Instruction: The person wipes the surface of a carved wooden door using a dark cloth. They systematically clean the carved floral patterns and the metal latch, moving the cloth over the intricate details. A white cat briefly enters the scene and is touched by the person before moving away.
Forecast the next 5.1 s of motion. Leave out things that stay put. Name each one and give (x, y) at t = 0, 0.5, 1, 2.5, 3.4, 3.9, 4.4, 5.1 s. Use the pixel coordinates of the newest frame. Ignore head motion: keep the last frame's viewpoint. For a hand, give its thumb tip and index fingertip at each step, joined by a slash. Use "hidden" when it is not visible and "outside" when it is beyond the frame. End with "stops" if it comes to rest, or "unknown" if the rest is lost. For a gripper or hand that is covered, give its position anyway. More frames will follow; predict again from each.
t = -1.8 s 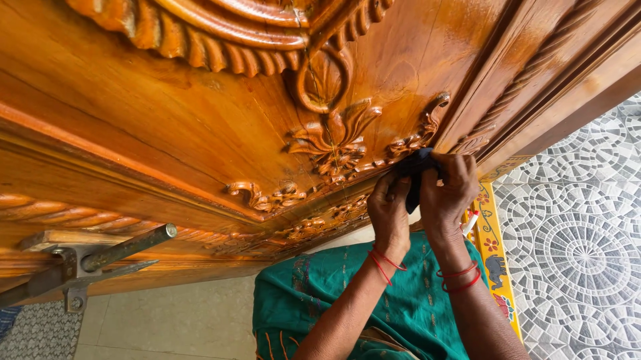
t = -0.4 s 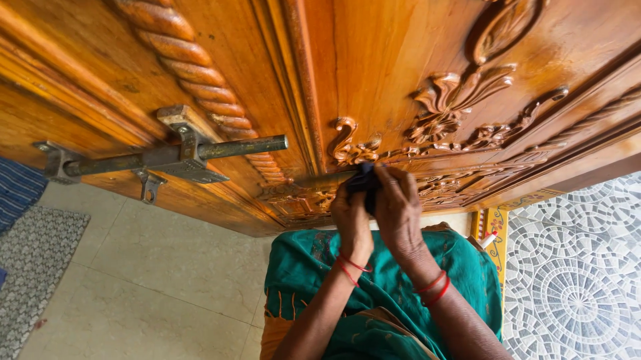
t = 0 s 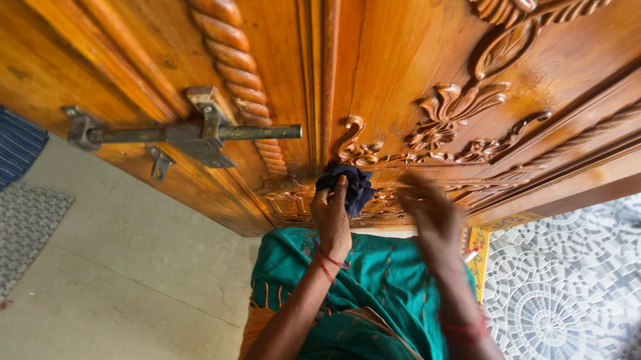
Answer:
dark navy cloth: (349, 187) (341, 197) (328, 216) (339, 231) (342, 235) (337, 236) (343, 235) (333, 188)
left hand: (341, 178)/(346, 180) (335, 190)/(329, 213) (324, 208)/(319, 231) (335, 223)/(325, 245) (339, 227)/(340, 240) (333, 229)/(336, 237) (335, 230)/(337, 232) (329, 195)/(333, 192)
right hand: (411, 202)/(410, 178) outside outside outside outside (635, 347)/outside (384, 257)/(385, 238) (343, 195)/(353, 182)

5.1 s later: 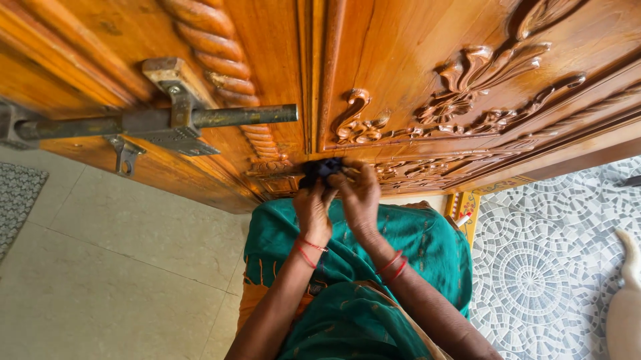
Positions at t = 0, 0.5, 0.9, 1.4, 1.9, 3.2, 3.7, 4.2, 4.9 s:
dark navy cloth: (322, 171) (388, 163) (381, 164) (446, 163) (432, 161) (389, 156) (347, 160) (343, 161) (450, 155)
left hand: (319, 179)/(323, 175) (389, 166)/(389, 160) (355, 162)/(364, 168) (424, 168)/(424, 165) (395, 180)/(396, 175) (375, 169)/(378, 162) (340, 172)/(341, 170) (329, 172)/(333, 169) (440, 168)/(441, 157)
right hand: (335, 179)/(345, 163) (409, 167)/(421, 161) (400, 168)/(403, 162) (459, 166)/(461, 163) (440, 164)/(456, 158) (404, 161)/(412, 153) (366, 168)/(378, 154) (357, 171)/(362, 163) (464, 162)/(474, 159)

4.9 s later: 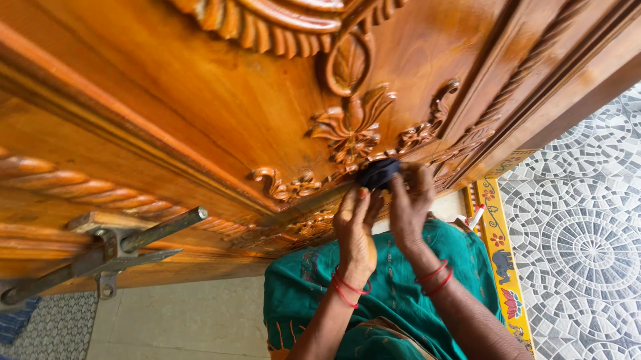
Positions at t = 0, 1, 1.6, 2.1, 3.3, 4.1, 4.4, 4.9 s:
dark navy cloth: (379, 174) (387, 179) (421, 170) (452, 146) (324, 213) (285, 227) (312, 215) (241, 247)
left hand: (364, 195)/(367, 181) (372, 197)/(375, 185) (408, 184)/(407, 171) (435, 171)/(430, 155) (311, 231)/(315, 220) (280, 246)/(281, 236) (300, 233)/(305, 222) (233, 260)/(241, 250)
right hand: (393, 175)/(401, 170) (400, 176)/(406, 174) (428, 169)/(432, 163) (457, 140)/(463, 136) (335, 216)/(330, 207) (301, 232)/(295, 219) (321, 224)/(317, 208) (257, 265)/(244, 238)

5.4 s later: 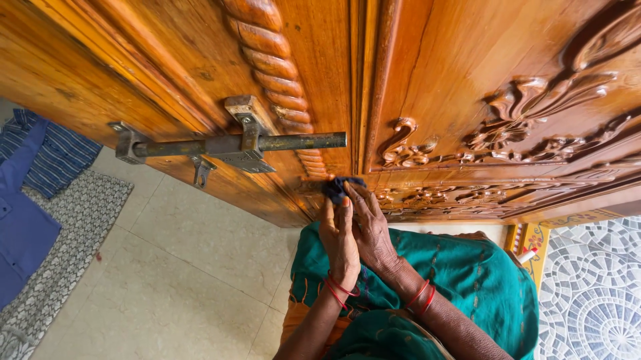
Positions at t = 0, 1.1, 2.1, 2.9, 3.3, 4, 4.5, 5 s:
dark navy cloth: (342, 189) (357, 166) (388, 168) (411, 158) (401, 182) (418, 171) (417, 179) (421, 176)
left hand: (344, 200)/(338, 184) (373, 224)/(354, 170) (402, 234)/(384, 170) (437, 220)/(413, 159) (427, 219)/(410, 179) (447, 221)/(424, 172) (451, 221)/(428, 178) (449, 215)/(427, 172)
right hand: (348, 217)/(349, 184) (364, 204)/(376, 158) (388, 188)/(407, 153) (424, 179)/(429, 148) (413, 193)/(417, 164) (437, 183)/(444, 155) (431, 189)/(437, 163) (434, 182)/(437, 159)

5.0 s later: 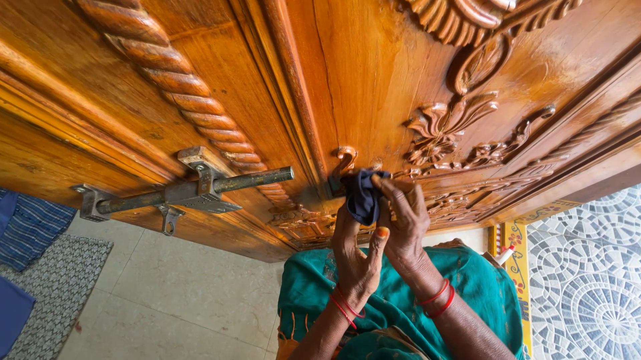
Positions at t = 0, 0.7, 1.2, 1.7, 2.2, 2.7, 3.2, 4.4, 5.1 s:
dark navy cloth: (364, 195) (379, 188) (387, 192) (397, 189) (417, 188) (426, 184) (450, 159) (510, 134) (584, 78)
left hand: (386, 228)/(367, 191) (403, 231)/(379, 188) (414, 230)/(391, 191) (431, 230)/(404, 189) (456, 223)/(420, 180) (464, 226)/(431, 179) (425, 226)/(384, 167) (300, 173)/(272, 152) (290, 178)/(261, 155)
right hand: (381, 198)/(377, 177) (395, 195)/(396, 173) (403, 197)/(403, 177) (413, 204)/(416, 172) (426, 197)/(435, 171) (435, 191)/(443, 175) (455, 161)/(477, 140) (530, 132)/(550, 117) (610, 68)/outside

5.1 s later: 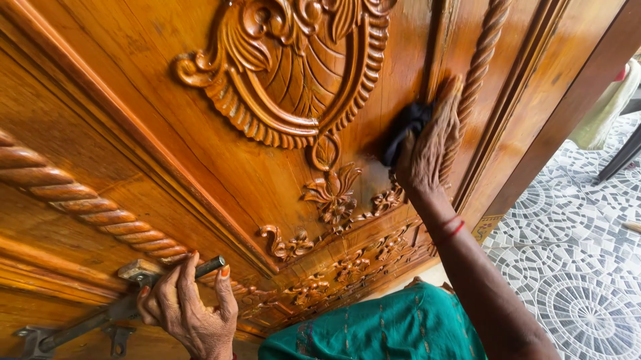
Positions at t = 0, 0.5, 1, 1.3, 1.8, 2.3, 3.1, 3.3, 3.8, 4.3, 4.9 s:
dark navy cloth: (406, 133) (417, 107) (421, 119) (416, 192) (427, 192) (416, 215) (442, 196) (434, 200) (435, 201) (432, 206) (432, 217)
left hand: (221, 269)/(192, 257) (224, 268)/(196, 255) (231, 270)/(196, 253) (239, 270)/(205, 255) (242, 276)/(207, 260) (249, 271)/(216, 256) (246, 264)/(214, 254) (244, 265)/(212, 257) (246, 263)/(215, 256) (247, 274)/(210, 257) (385, 297)/(375, 277)
right hand: (420, 122)/(445, 93) (434, 97)/(482, 72) (425, 117)/(449, 93) (421, 180)/(449, 158) (436, 184)/(461, 165) (424, 210)/(442, 197) (455, 193)/(466, 184) (448, 193)/(452, 192) (450, 192)/(454, 194) (447, 198)/(453, 199) (446, 210)/(448, 209)

